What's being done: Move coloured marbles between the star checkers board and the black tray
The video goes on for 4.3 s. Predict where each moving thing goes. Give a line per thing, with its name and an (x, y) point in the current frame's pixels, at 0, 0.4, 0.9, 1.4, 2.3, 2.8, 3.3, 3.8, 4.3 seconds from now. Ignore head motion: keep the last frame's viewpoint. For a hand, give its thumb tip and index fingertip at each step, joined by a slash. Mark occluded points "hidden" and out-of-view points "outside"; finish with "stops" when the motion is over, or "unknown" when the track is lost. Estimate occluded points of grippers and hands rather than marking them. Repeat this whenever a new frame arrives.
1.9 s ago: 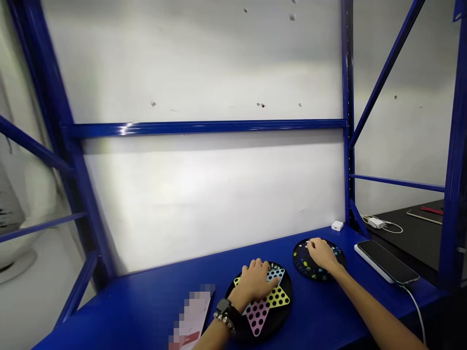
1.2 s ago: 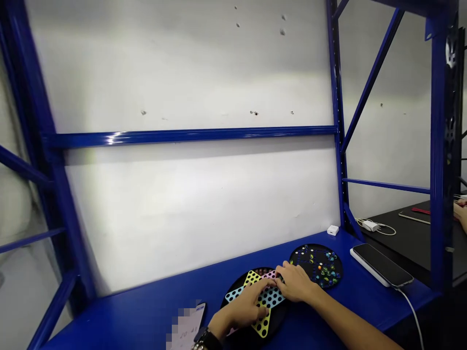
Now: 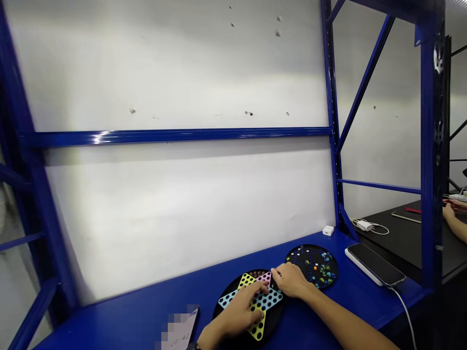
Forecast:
left hand: (255, 320)/(267, 296) (271, 285)/(273, 284) (275, 274)/(272, 278) (264, 271)/(260, 274) (261, 324)/(276, 285) (264, 322)/(273, 283) (264, 318)/(275, 281) (259, 315)/(270, 280) (263, 288)/(272, 279)
right hand: (273, 267)/(277, 281) (300, 250)/(304, 263) (307, 238)/(308, 253) (301, 243)/(302, 255) (278, 275)/(276, 281) (271, 279)/(274, 278) (272, 277)/(278, 283) (271, 276)/(279, 285) (283, 255)/(287, 266)

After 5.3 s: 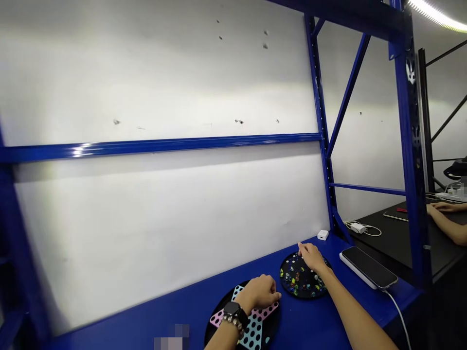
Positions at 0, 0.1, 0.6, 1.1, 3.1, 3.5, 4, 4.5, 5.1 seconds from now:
star checkers board: (244, 317) (244, 317) (244, 317) (251, 315) (258, 308) stops
left hand: (278, 297)/(275, 302) (281, 305)/(276, 309) (287, 281)/(291, 276) (272, 332)/(267, 297) (285, 286)/(283, 267) (253, 287)/(252, 279) (249, 290)/(250, 282) (249, 292)/(251, 286) (250, 293)/(252, 287)
right hand: (300, 242)/(300, 258) (300, 242)/(301, 259) (299, 243)/(300, 259) (278, 262)/(282, 275) (327, 262)/(323, 259) (317, 260)/(317, 261) (284, 271)/(286, 276) (334, 260)/(328, 258) (327, 260)/(323, 259)

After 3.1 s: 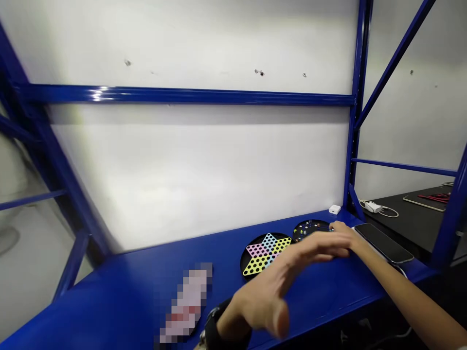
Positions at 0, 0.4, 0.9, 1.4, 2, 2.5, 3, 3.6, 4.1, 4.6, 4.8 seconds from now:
left hand: (298, 245)/(295, 230) (265, 242)/(264, 236) (261, 243)/(262, 238) (261, 245)/(263, 241) (262, 246)/(263, 242) (261, 247)/(263, 245) (262, 248)/(264, 246) stops
right hand: (334, 233)/(330, 230) (325, 230)/(324, 231) (294, 234)/(294, 238) (342, 233)/(335, 230) (335, 232)/(331, 230) (304, 236)/(301, 241) (334, 246)/(331, 244) (342, 221)/(339, 222) (326, 223)/(322, 229) (333, 246)/(333, 248) (331, 238)/(332, 239)

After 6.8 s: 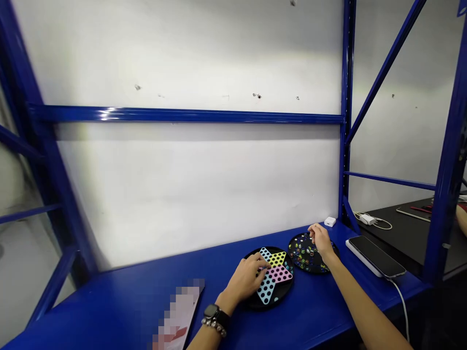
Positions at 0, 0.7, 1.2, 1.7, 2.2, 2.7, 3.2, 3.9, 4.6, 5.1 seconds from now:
left hand: (264, 269)/(271, 268) (276, 258)/(283, 256) (284, 264)/(291, 263) (281, 267)/(289, 265) (281, 266)/(287, 262) (278, 265)/(283, 262) stops
right hand: (312, 227)/(309, 232) (303, 260)/(309, 260) (301, 260)/(303, 263) (299, 239)/(295, 243) (304, 246)/(301, 243) (310, 250)/(304, 244) (298, 249)/(297, 249) (295, 252)/(293, 255) (316, 227)/(315, 230) (319, 265)/(324, 268)

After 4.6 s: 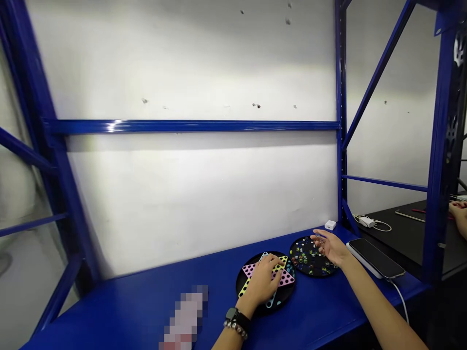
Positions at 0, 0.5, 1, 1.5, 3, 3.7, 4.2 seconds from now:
right hand: (315, 230)/(315, 233) (320, 268)/(326, 271) (331, 224)/(331, 235) (330, 247)/(327, 242) (312, 223)/(312, 231) (338, 260)/(340, 262) (282, 289)/(283, 287)

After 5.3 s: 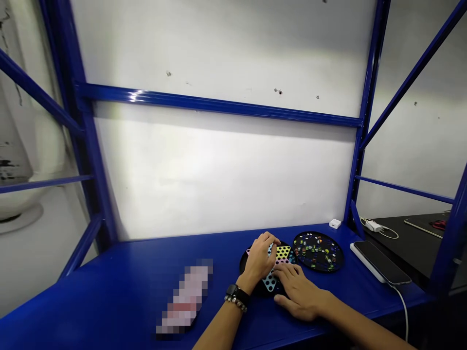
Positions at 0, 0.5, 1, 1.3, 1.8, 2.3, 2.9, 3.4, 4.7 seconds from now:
right hand: (275, 300)/(270, 278) (293, 318)/(282, 282) (335, 259)/(328, 254) (333, 261)/(327, 258) (328, 255)/(326, 254) (320, 238)/(320, 239) (317, 229)/(321, 239) (313, 244)/(317, 247) (308, 230)/(311, 239)

